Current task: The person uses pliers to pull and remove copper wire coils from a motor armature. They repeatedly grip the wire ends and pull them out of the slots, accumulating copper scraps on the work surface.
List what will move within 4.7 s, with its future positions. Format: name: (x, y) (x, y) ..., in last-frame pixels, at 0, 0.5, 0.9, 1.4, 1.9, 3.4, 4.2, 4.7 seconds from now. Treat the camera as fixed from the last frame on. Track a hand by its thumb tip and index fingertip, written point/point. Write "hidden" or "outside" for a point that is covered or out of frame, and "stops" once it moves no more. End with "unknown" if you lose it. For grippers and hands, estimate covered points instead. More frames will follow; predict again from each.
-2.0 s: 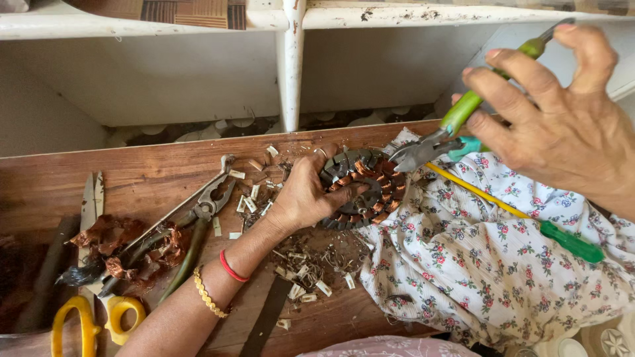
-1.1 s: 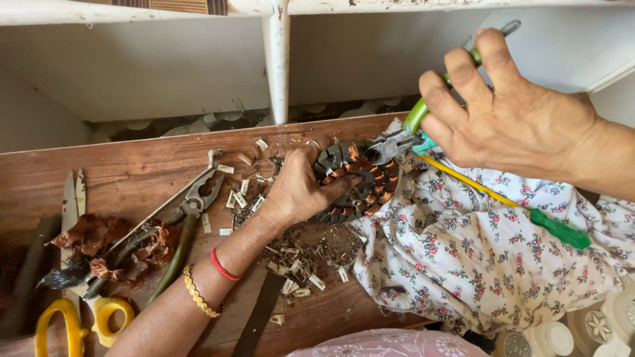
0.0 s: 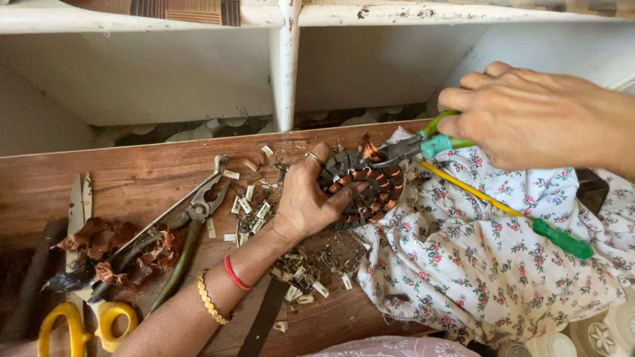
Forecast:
motor armature with copper coils: (362, 186) (365, 182) (365, 185) (366, 183) (365, 184) (345, 182) (355, 184) (357, 188)
green-handled cutting pliers: (427, 141) (435, 132) (429, 134) (433, 137) (444, 152) (382, 112) (378, 152) (379, 152)
small copper wire coil: (370, 150) (374, 150) (373, 149) (377, 144) (387, 150) (198, 254) stops
left hand: (354, 187)/(334, 170) (356, 184)/(338, 167) (357, 186)/(339, 166) (353, 184)/(339, 161) (358, 185)/(337, 166) (343, 181)/(324, 160) (329, 155)/(326, 157) (326, 159)/(326, 160)
right hand: (498, 139)/(463, 129) (476, 125)/(486, 107) (462, 119)/(477, 98) (496, 134)/(456, 126) (499, 163)/(451, 140) (390, 132)/(381, 119) (383, 183)/(377, 161) (379, 185)/(379, 163)

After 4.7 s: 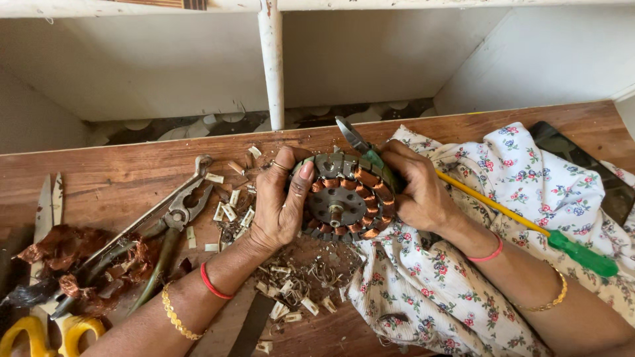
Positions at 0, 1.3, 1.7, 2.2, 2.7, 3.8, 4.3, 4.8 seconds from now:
motor armature with copper coils: (345, 197) (341, 205) (343, 197) (338, 199) (337, 191) (336, 187) (347, 194) (347, 198)
green-handled cutting pliers: (371, 156) (377, 141) (377, 141) (404, 128) (394, 135) (387, 142) (399, 129) (393, 135)
left hand: (307, 166)/(309, 166) (351, 233)/(348, 238) (334, 220)/(332, 228) (342, 200)/(327, 185) (334, 192)/(322, 175) (301, 183)/(292, 154) (298, 197)/(313, 164) (303, 195)/(317, 173)
right hand: (371, 194)/(371, 169) (375, 174)/(378, 164) (376, 173)/(378, 166) (383, 164)/(387, 158) (389, 166)/(384, 156) (377, 173)/(383, 161) (384, 166)/(384, 159) (385, 168)/(382, 161)

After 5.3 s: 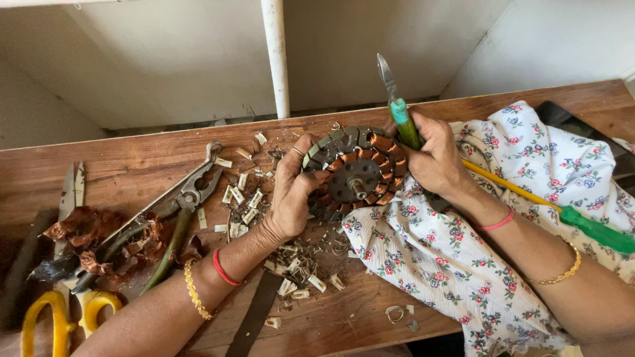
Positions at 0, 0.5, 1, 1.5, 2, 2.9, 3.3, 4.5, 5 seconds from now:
motor armature with copper coils: (355, 174) (356, 173) (353, 173) (355, 171) (352, 172) (344, 176) (344, 175) (344, 165) (341, 168)
green-handled cutting pliers: (398, 110) (398, 110) (395, 110) (395, 108) (391, 112) (383, 121) (406, 124) (402, 134) (421, 135)
left hand: (315, 177)/(326, 158) (304, 175)/(305, 143) (306, 167)/(313, 143) (358, 174)/(338, 143) (367, 171)/(348, 143) (353, 173)/(339, 153) (350, 174)/(336, 155) (341, 157)/(328, 141) (336, 166)/(322, 139)
right hand: (388, 145)/(389, 138) (389, 144)/(389, 136) (393, 143)/(388, 135) (388, 144)/(389, 140) (383, 148)/(389, 140) (385, 154)/(388, 144) (400, 165)/(392, 152) (402, 186)/(409, 164) (439, 171)/(455, 149)

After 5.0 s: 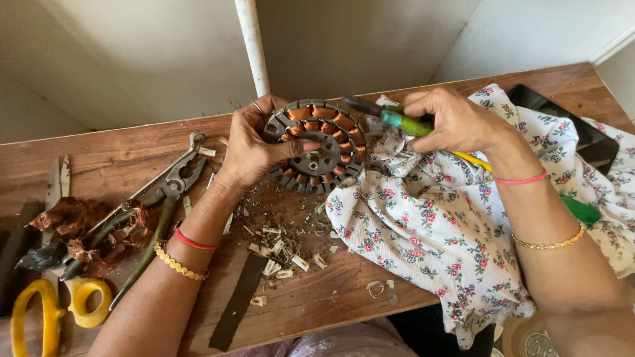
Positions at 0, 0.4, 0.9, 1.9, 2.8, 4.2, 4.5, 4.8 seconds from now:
motor armature with copper coils: (316, 147) (318, 142) (315, 135) (322, 129) (322, 130) (323, 126) stops
green-handled cutting pliers: (393, 118) (401, 88) (385, 97) (393, 94) (373, 154) (369, 152) stops
left hand: (311, 145)/(297, 120) (315, 135)/(301, 118) (314, 128)/(295, 116) (323, 141)/(299, 129) stops
right hand: (410, 151)/(424, 130) (403, 141)/(397, 110) (390, 141)/(387, 122) (394, 148)/(392, 126) (403, 191)/(371, 176) (386, 186)/(362, 146) (369, 187)/(376, 178) (360, 191)/(372, 184)

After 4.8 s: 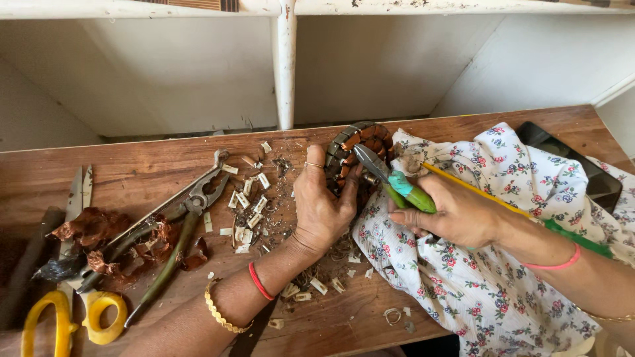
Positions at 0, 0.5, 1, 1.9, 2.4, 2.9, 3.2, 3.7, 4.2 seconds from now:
right hand: (391, 222)/(400, 215) (387, 223)/(400, 215) (422, 233)/(403, 205) (422, 238)/(398, 225) (415, 235)/(399, 225) (407, 213)/(403, 188) (383, 216)/(397, 210) (388, 222)/(400, 211) (382, 221)/(409, 219)

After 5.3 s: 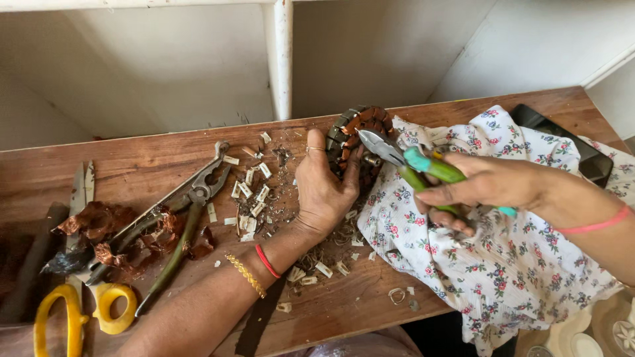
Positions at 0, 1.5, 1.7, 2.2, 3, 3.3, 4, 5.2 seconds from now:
green-handled cutting pliers: (417, 167) (392, 166) (391, 167) (392, 168) (392, 170) (389, 168) (390, 164) (401, 162)
right hand: (428, 200)/(434, 210) (413, 207)/(393, 202) (412, 210)/(394, 202) (409, 210)/(394, 201) (410, 212)/(393, 203) (405, 209)/(396, 199) (382, 204)/(396, 200) (416, 202)/(412, 182)

